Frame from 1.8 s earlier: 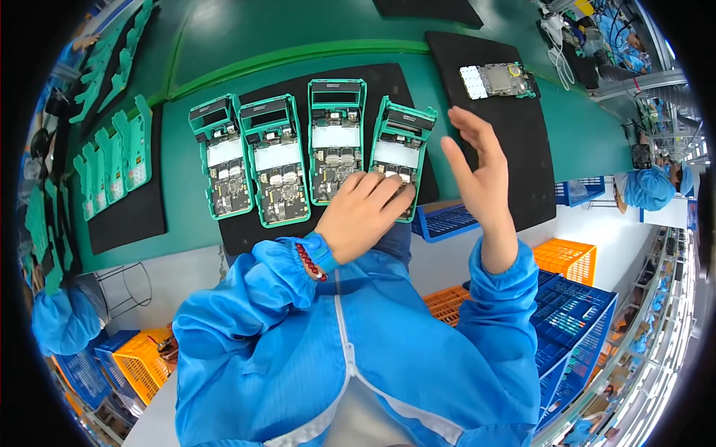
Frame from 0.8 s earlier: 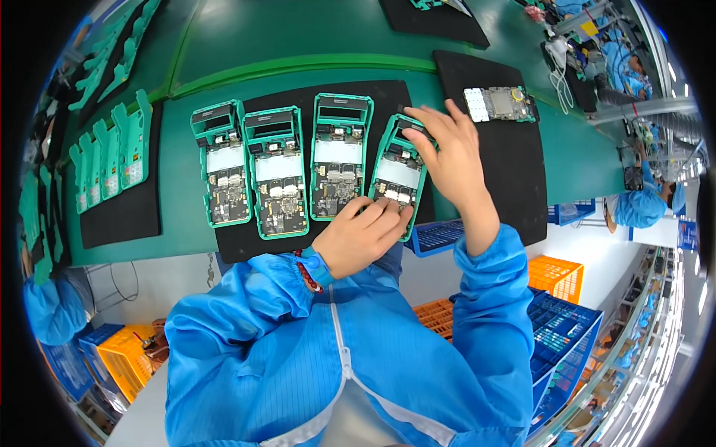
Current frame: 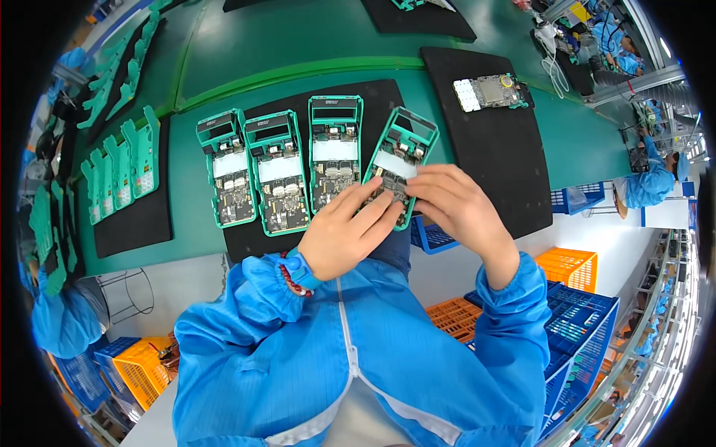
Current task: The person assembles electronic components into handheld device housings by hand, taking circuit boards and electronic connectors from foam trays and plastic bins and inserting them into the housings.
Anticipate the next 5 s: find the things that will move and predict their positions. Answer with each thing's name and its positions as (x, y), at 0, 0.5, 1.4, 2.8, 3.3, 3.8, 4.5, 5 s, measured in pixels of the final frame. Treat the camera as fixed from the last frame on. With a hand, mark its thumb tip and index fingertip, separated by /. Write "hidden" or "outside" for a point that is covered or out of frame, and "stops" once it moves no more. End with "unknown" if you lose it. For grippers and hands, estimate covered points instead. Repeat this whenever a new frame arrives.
green device housing with fitted board: (228, 170) (228, 170) (228, 170) (225, 174) (178, 237) (165, 190) (155, 119) (146, 81)
green device housing with fitted board: (277, 174) (277, 174) (277, 174) (277, 174) (225, 220) (182, 139) (159, 78) (160, 55)
green device housing with fitted board: (335, 152) (335, 152) (335, 152) (335, 152) (263, 179) (173, 98) (153, 60) (160, 41)
green device housing with fitted board: (396, 167) (345, 205) (333, 198) (386, 156) (329, 149) (197, 60) (171, 41) (174, 23)
black foam tray: (311, 168) (311, 168) (311, 168) (311, 168) (266, 197) (204, 139) (187, 90) (168, 67)
left hand: (372, 228)/(397, 205) (287, 243)/(296, 212) (255, 237)/(291, 216) (198, 187)/(189, 171) (182, 264)/(190, 231) (180, 207)/(175, 184) (164, 119)/(178, 105) (157, 75)/(163, 84)
right hand: (421, 212)/(414, 194) (384, 234)/(437, 123) (355, 205)/(372, 150) (387, 168)/(414, 140) (348, 153)/(347, 115) (244, 88)/(260, 78) (214, 33)/(198, 58) (226, 148)/(226, 140)

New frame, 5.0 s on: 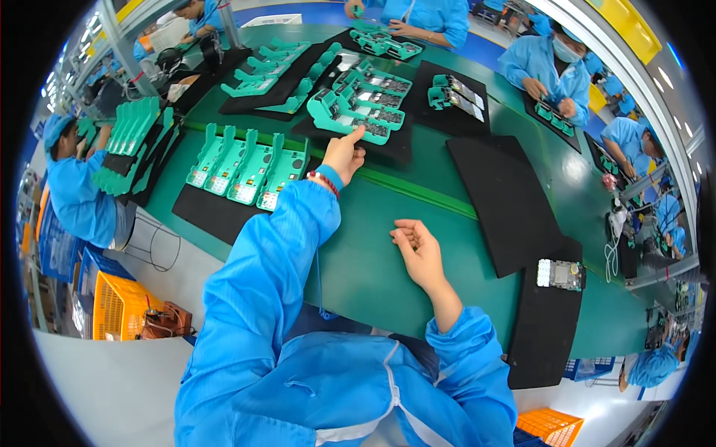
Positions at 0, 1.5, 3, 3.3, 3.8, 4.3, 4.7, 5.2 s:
green device housing with fitted board: (378, 79) (392, 74) (392, 74) (392, 74) (392, 74) hidden hidden hidden
green keypad housing shell: (206, 160) (206, 160) (289, 225) (357, 284) (371, 256) (381, 240) stops
green keypad housing shell: (226, 164) (226, 164) (326, 235) (403, 296) (409, 270) (414, 253) stops
green keypad housing shell: (251, 171) (251, 171) (366, 245) (451, 299) (448, 281) (447, 265) stops
green keypad housing shell: (281, 177) (281, 177) (410, 253) (491, 302) (487, 276) (480, 269) stops
black foam tray: (233, 196) (329, 252) (340, 267) (416, 307) (415, 294) (410, 280) stops
circuit board with green bracket: (560, 275) (573, 265) (592, 359) (556, 348) (504, 309) (471, 291) (390, 295) (398, 317)
left hand: (363, 126)/(360, 135) (393, 324)/(392, 322) (419, 347)/(429, 323) (470, 425)/(495, 394) (355, 274)/(352, 250) (391, 299)/(388, 242) (389, 305)/(399, 280) (393, 338)/(408, 302)
right hand: (398, 232)/(396, 224) (572, 264)/(564, 273) (591, 364)/(590, 362) (554, 355)/(558, 330) (501, 318)/(499, 306) (460, 305)/(459, 297) (403, 335)/(412, 315) (418, 321)/(426, 312)

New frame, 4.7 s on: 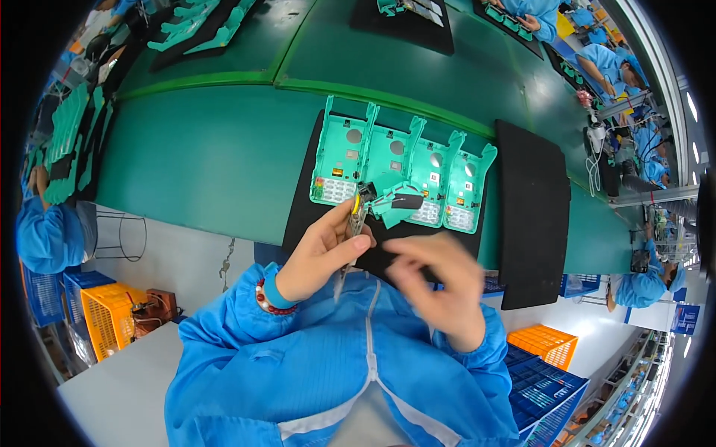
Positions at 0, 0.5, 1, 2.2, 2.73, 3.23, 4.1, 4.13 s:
green keypad housing shell: (340, 156) (340, 156) (340, 156) (326, 203) (333, 196) (335, 186) (321, 221) (321, 221)
circuit board with green bracket: (364, 223) (378, 251) (377, 265) (359, 178) (340, 195) (337, 184) (325, 219) (325, 219)
left hand: (365, 238)/(371, 203) (379, 281)/(388, 228) (367, 291)/(368, 225) (296, 253)/(304, 241) (302, 246)/(318, 224) (320, 244)/(333, 214) (254, 239)/(304, 225) (255, 240)/(305, 226)
right hand: (391, 275)/(398, 246) (408, 253)/(415, 239) (404, 274)/(425, 237) (347, 168)/(356, 137) (313, 171)/(331, 139) (321, 141)/(343, 110) (313, 256)/(360, 182) (315, 255)/(362, 182)

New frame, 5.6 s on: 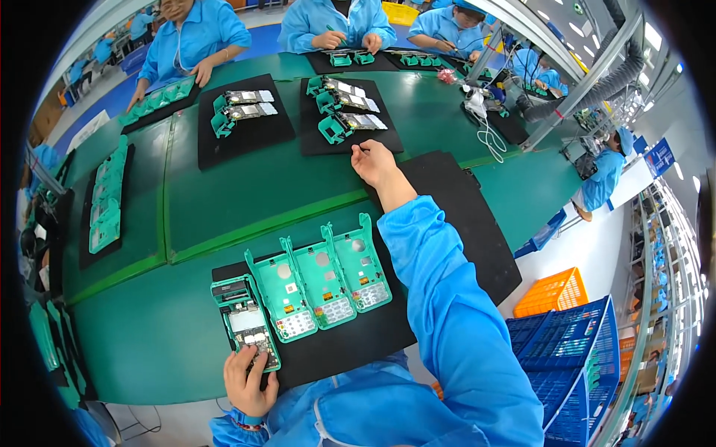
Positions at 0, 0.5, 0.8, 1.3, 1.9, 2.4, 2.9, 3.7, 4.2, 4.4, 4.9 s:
black foam tray: (349, 116) (343, 114) (333, 111) (376, 114) (454, 240) (451, 249) stops
circuit board with green bracket: (351, 124) (343, 121) (334, 118) (379, 111) (463, 240) (469, 252) (317, 399) (320, 406) (323, 403) (323, 398) (328, 396)
circuit board with green bracket: (346, 103) (340, 102) (333, 100) (360, 99) (442, 206) (447, 222) stops
circuit board with green bracket: (336, 88) (330, 88) (323, 87) (339, 92) (417, 182) (420, 194) stops
left hand: (270, 375)/(263, 357) (264, 380)/(256, 362) (267, 381)/(259, 364) (266, 382)/(261, 365) (274, 379)/(269, 363) (282, 400)/(279, 388) (298, 399)/(303, 368) (340, 420)/(289, 383) (320, 411)/(314, 398) (319, 410)/(312, 400) (324, 415)/(321, 409)
right hand: (359, 144)/(358, 144) (361, 142)/(360, 142) (356, 131)/(356, 137) (413, 132)/(412, 130) (508, 276)/(508, 275) (486, 251)/(487, 264) (347, 391)/(328, 389) (336, 403)/(327, 366) (334, 402)/(334, 371) (325, 406)/(330, 384) (327, 412)/(335, 397)

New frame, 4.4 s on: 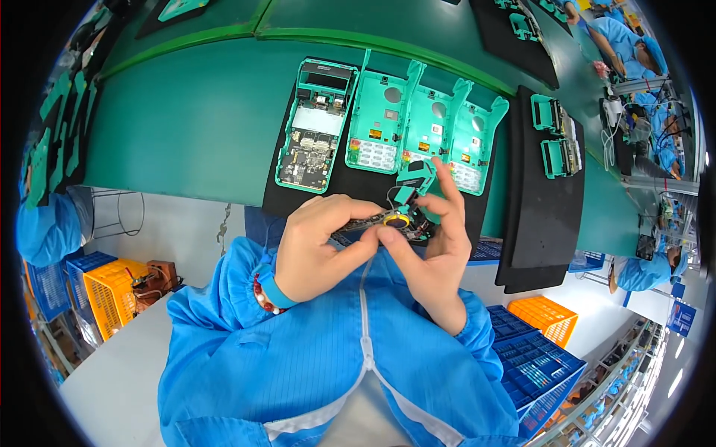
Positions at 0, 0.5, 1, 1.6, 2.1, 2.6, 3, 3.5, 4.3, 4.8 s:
green keypad housing shell: (379, 121) (379, 121) (379, 121) (372, 152) (373, 135) (372, 122) (329, 148) (342, 150) (376, 115) (371, 127)
circuit board with green bracket: (392, 218) (407, 216) (380, 256) (390, 124) (374, 129) (373, 118) (369, 132) (361, 152) (377, 113) (371, 125)
circuit board with green bracket: (560, 158) (560, 158) (560, 158) (560, 158) (560, 158) (560, 158) (560, 158) (560, 158) (560, 158) (547, 148)
left hand: (373, 233)/(375, 213) (373, 245)/(387, 230) (364, 230)/(382, 213) (341, 204)/(345, 195) (338, 190)/(364, 168) (356, 186)/(377, 163) (238, 140)/(268, 112) (257, 153)/(302, 132) (395, 183)/(410, 173) (463, 175)/(477, 184)
right hand: (383, 232)/(414, 203) (387, 241)/(413, 224) (392, 277)/(427, 210) (402, 118)/(427, 80) (367, 99)/(393, 74) (408, 68)/(411, 45) (381, 186)/(430, 97) (390, 176)/(437, 124) (588, 174)/(576, 173) (563, 180)/(565, 181)

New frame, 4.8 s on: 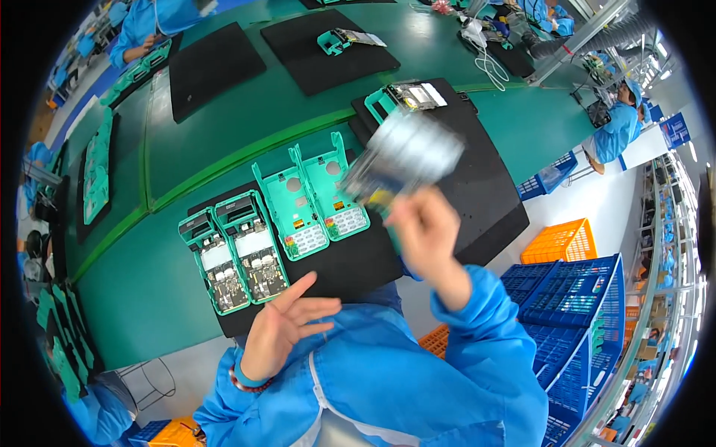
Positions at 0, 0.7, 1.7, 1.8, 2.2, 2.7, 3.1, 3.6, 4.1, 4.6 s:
green keypad housing shell: (293, 210) (293, 210) (293, 210) (293, 210) (293, 210) (293, 210) (293, 210) (293, 210) (303, 237) (306, 240)
circuit board with green bracket: (397, 165) (313, 283) (328, 304) (327, 303) (323, 305) (324, 294) (327, 294) (329, 303) (329, 217) (304, 237)
left hand: (265, 301)/(311, 277) (286, 320)/(276, 275) (290, 334)/(278, 323) (294, 334)/(280, 318) (295, 324)/(289, 302) (292, 328)/(285, 317) (293, 333)/(288, 325) (295, 334)/(293, 316) (298, 302)/(295, 290) (296, 304)/(299, 287)
right hand: (396, 207)/(398, 207) (291, 309)/(285, 280) (311, 344)/(301, 271) (312, 338)/(302, 268) (316, 322)/(317, 258) (297, 327)/(299, 301) (298, 333)/(302, 310) (326, 346)/(320, 287) (316, 239)/(314, 205) (276, 247)/(285, 207)

